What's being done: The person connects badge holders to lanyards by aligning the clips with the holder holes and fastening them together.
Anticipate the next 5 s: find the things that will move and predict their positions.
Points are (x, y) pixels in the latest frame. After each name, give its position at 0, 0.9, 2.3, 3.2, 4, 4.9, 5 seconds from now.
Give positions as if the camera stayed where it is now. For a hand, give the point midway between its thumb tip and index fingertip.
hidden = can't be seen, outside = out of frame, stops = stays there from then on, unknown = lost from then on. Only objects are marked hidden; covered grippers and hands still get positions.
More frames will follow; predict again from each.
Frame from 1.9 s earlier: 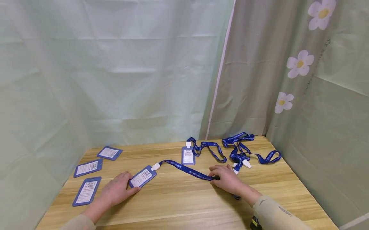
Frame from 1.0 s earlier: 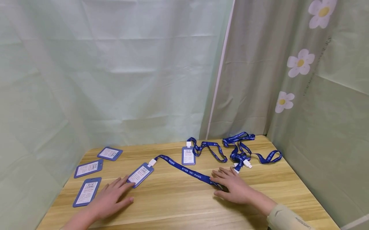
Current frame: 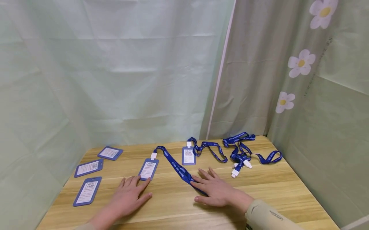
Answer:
blue badge holder with lanyard: (148, 169) (156, 165) (160, 157) stops
left hand: (145, 187) (153, 183) (156, 172) (163, 174) (173, 188) unknown
right hand: (187, 191) (191, 188) (180, 181) (195, 168) (217, 169) (229, 172) (229, 172)

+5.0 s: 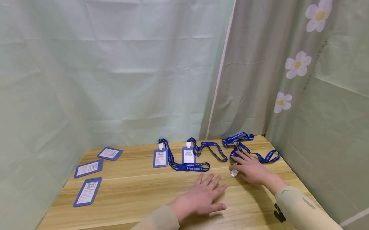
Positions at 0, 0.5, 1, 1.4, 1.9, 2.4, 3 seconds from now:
blue lanyard with white clip: (255, 155) (255, 154) (240, 150) (243, 146) (254, 148) (261, 145) hidden
left hand: (222, 196) (225, 189) (221, 180) stops
right hand: (228, 171) (226, 163) (235, 140) (240, 124) (250, 110) (267, 97) unknown

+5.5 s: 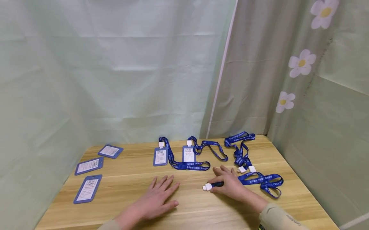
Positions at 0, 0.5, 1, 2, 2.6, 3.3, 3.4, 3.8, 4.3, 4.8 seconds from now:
blue badge holder: (88, 189) (88, 189) (90, 185) (108, 184) (110, 185) (121, 188) (124, 187) (135, 190) (153, 190) (165, 190)
left hand: (172, 193) (144, 188) (96, 188) (102, 188) (102, 187) (112, 189) (115, 189) (128, 191) (145, 191) (157, 191)

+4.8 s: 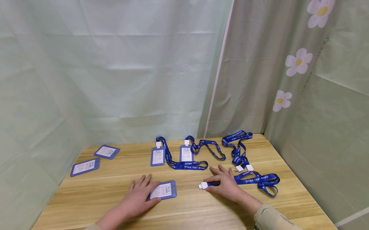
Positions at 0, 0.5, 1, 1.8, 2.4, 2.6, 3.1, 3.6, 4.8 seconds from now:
blue badge holder: (163, 190) (172, 190) (175, 190) (180, 189) stops
left hand: (154, 191) (164, 191) (163, 190) (166, 188) stops

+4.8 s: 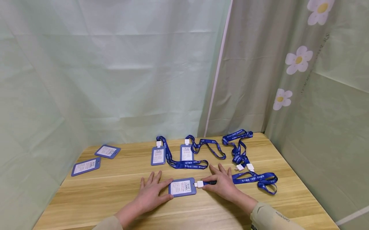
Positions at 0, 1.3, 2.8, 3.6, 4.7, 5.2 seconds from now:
blue lanyard with white clip: (247, 180) hidden hidden (247, 180) (241, 182) (216, 182)
blue badge holder: (182, 187) (182, 187) (182, 187) (182, 186) (176, 188) (157, 189)
left hand: (166, 188) (167, 188) (167, 188) (167, 188) (161, 189) (143, 191)

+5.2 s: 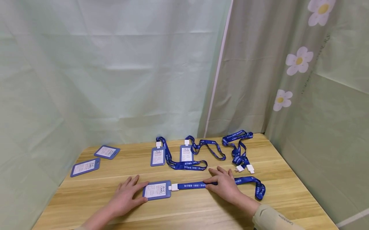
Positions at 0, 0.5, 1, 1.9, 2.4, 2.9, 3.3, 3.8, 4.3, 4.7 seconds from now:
blue lanyard with white clip: (216, 183) (205, 184) (196, 183) (175, 182) (178, 182) (166, 181) (153, 175) (153, 175) (157, 178) (149, 174)
blue badge holder: (157, 190) (142, 190) (128, 191) (121, 184) (121, 184) (117, 180) (119, 174) (124, 169) (125, 168) (128, 164)
left hand: (142, 192) (127, 193) (112, 196) (107, 192) (108, 202) (110, 197) (118, 187) (123, 182) (122, 186) (127, 180)
right hand: (199, 185) (201, 184) (202, 184) (181, 196) (193, 205) (179, 204) (164, 197) (164, 195) (176, 198) (167, 192)

